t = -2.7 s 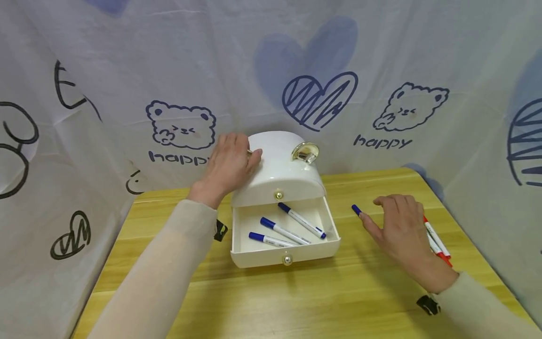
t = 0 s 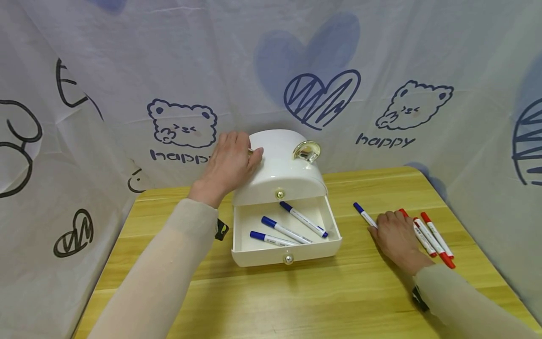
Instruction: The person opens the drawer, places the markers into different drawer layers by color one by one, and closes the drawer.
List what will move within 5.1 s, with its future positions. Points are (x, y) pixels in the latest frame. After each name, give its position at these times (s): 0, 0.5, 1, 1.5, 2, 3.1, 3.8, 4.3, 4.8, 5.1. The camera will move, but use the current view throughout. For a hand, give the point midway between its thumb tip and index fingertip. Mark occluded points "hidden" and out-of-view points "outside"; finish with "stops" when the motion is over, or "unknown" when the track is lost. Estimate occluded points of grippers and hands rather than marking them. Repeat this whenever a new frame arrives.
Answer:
blue-capped white marker: (369, 220) (368, 216) (364, 206) (362, 201) (358, 194) (302, 207) (287, 216) stops
right hand: (369, 225) (370, 222) (368, 213) (367, 207) (364, 201) (314, 212) (299, 217) stops

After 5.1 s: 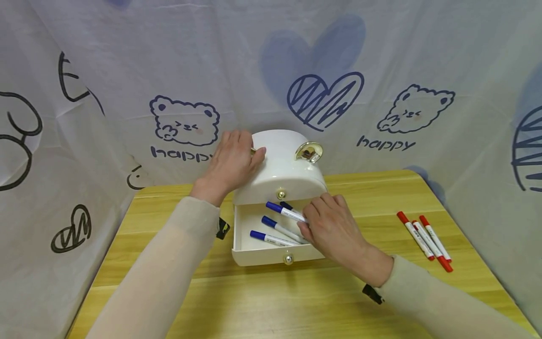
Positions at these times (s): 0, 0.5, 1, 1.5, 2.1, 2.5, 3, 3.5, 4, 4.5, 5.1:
blue-capped white marker: (290, 215) (300, 223) stops
right hand: (301, 216) (302, 216) (302, 216) (304, 237) (301, 264) (296, 260) (289, 256) (286, 253) (286, 253) (286, 252) (285, 241)

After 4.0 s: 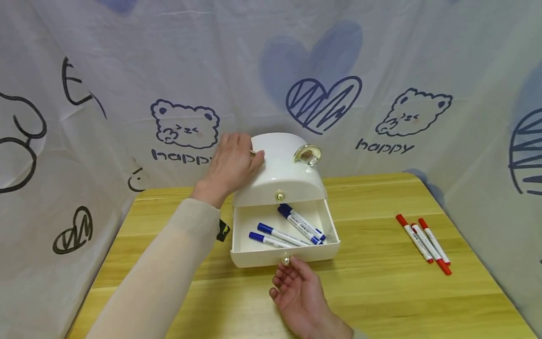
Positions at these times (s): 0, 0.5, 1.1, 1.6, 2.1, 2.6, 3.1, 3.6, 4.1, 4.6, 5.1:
white rectangular drawer with gold knob: (285, 243) (284, 243) (283, 234) (281, 226) (280, 218) (280, 213) stops
right hand: (285, 255) (285, 253) (284, 243) (280, 231) (279, 220) (278, 213) (278, 213) (284, 223) (282, 228) stops

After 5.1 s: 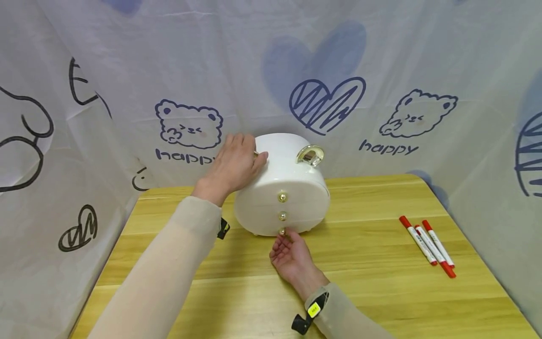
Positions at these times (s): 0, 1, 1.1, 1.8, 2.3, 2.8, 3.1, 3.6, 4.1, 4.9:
white curved drawer with gold knob: (283, 230) (283, 230) (283, 231) (284, 244) (287, 249) stops
right hand: (280, 228) (281, 230) (281, 232) (281, 255) (286, 264) (286, 264) (285, 264) (287, 267) (303, 259) (364, 224)

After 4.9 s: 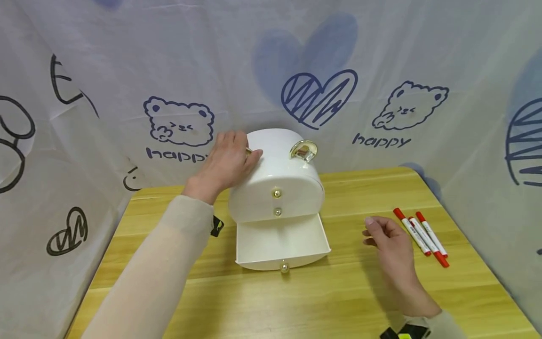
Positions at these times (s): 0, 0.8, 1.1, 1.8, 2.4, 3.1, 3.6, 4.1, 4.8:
red-capped white marker: (412, 232) (412, 232) (412, 232) (412, 232) (412, 230) (401, 228) (398, 226) (395, 223) (377, 203)
right hand: (358, 218) (418, 220) (419, 229) (414, 237) (409, 241) (406, 240) (400, 238) (396, 233) (382, 215)

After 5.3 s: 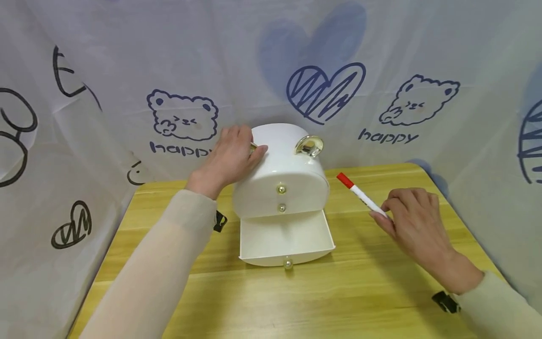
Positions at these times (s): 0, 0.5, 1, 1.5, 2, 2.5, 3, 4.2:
red-capped white marker: (362, 197) (316, 213) (298, 231) (306, 225) (281, 234) stops
right hand: (373, 210) (333, 222) (315, 235) (314, 229) (312, 227) (317, 221) (352, 221) (429, 247)

